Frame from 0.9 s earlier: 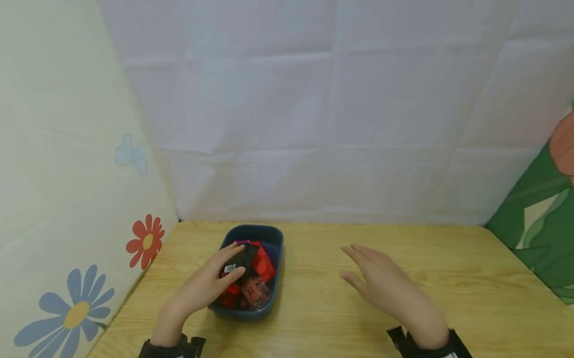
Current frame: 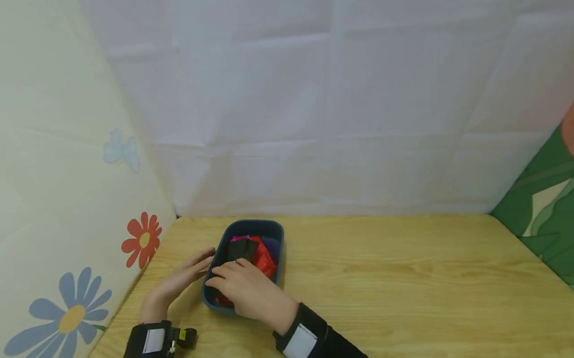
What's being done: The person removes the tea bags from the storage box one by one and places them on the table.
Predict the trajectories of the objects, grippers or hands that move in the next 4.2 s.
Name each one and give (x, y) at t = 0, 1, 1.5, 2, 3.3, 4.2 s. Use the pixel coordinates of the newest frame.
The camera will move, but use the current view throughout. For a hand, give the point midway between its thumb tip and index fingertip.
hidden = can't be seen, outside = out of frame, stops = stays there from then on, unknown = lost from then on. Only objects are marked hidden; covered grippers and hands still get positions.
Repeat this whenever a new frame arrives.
small red tea bag: (222, 299) (221, 291) (227, 275) (272, 223) (311, 232) (312, 236)
right hand: (229, 294) (239, 286) (243, 278) (287, 227) (325, 229) (327, 236)

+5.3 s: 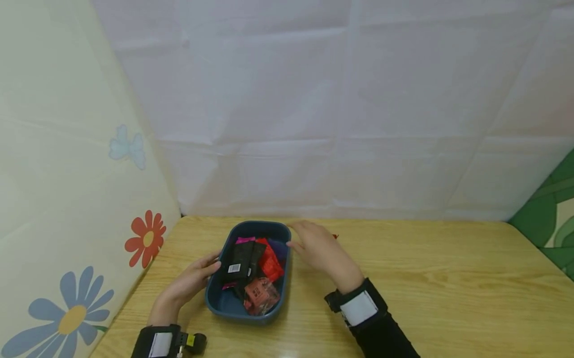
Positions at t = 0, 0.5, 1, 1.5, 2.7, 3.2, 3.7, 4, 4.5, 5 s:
black tea bag with barcode: (256, 259) (256, 259) (255, 268) (254, 268) (255, 270) (273, 255) (311, 240) (321, 234) (340, 227) (358, 231)
right hand: (298, 235) (265, 265) (265, 272) (269, 270) (269, 261) (296, 252) (328, 244) (340, 240) (360, 229) (378, 231)

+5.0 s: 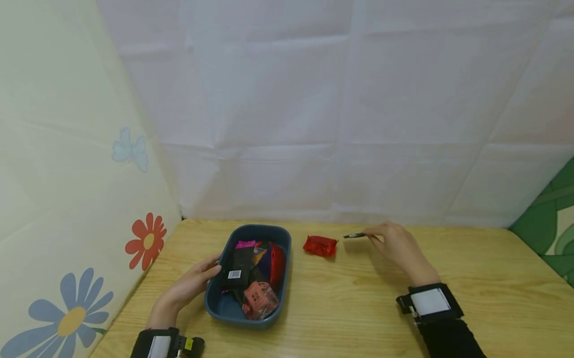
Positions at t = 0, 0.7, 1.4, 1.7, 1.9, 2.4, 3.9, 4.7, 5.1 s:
black tea bag with barcode: (358, 236) (362, 246) (361, 248) (361, 248) (360, 248) hidden (364, 249) stops
right hand: (377, 236) (380, 251) (380, 254) (381, 248) (374, 245) (337, 243) (252, 281) (262, 276) (264, 274)

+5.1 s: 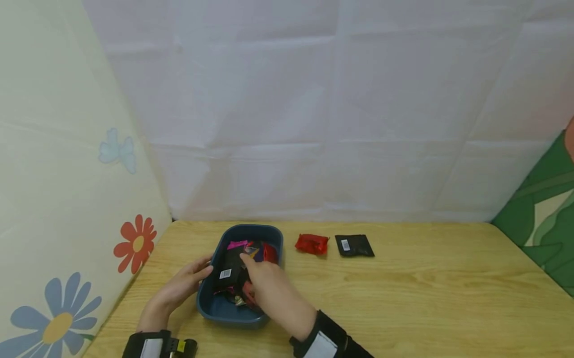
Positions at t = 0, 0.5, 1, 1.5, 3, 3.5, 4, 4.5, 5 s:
black tea bag with pink front: (249, 293) (252, 281) (251, 263) (262, 259) (376, 231) (393, 237) (395, 242) (396, 245) (395, 246)
right hand: (257, 272) (262, 272) (263, 264) (277, 258) (395, 230) (411, 236) (412, 244) (412, 255) (409, 251)

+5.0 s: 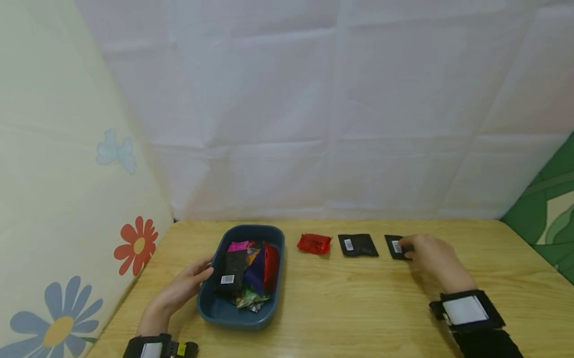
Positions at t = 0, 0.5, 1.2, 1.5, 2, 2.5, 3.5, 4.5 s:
large red tea bag: (271, 266) (271, 266) (271, 266) (271, 266) (271, 266) (269, 267) (266, 270) (262, 252)
right hand: (414, 251) (392, 248) (345, 251) (317, 255) (277, 267) (265, 272) (266, 272) (260, 252)

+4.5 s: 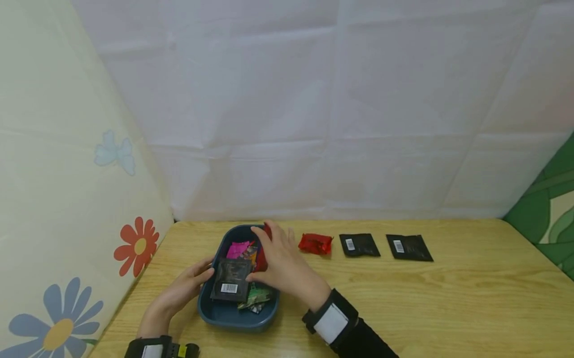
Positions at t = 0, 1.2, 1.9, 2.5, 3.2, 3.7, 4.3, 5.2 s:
large red tea bag: (263, 253) (273, 255) (313, 253) (345, 249) (379, 236) (417, 231) (456, 231) (451, 244)
right hand: (261, 253) (275, 252) (318, 249) (349, 246) (385, 232) (422, 226) (463, 228) (463, 241)

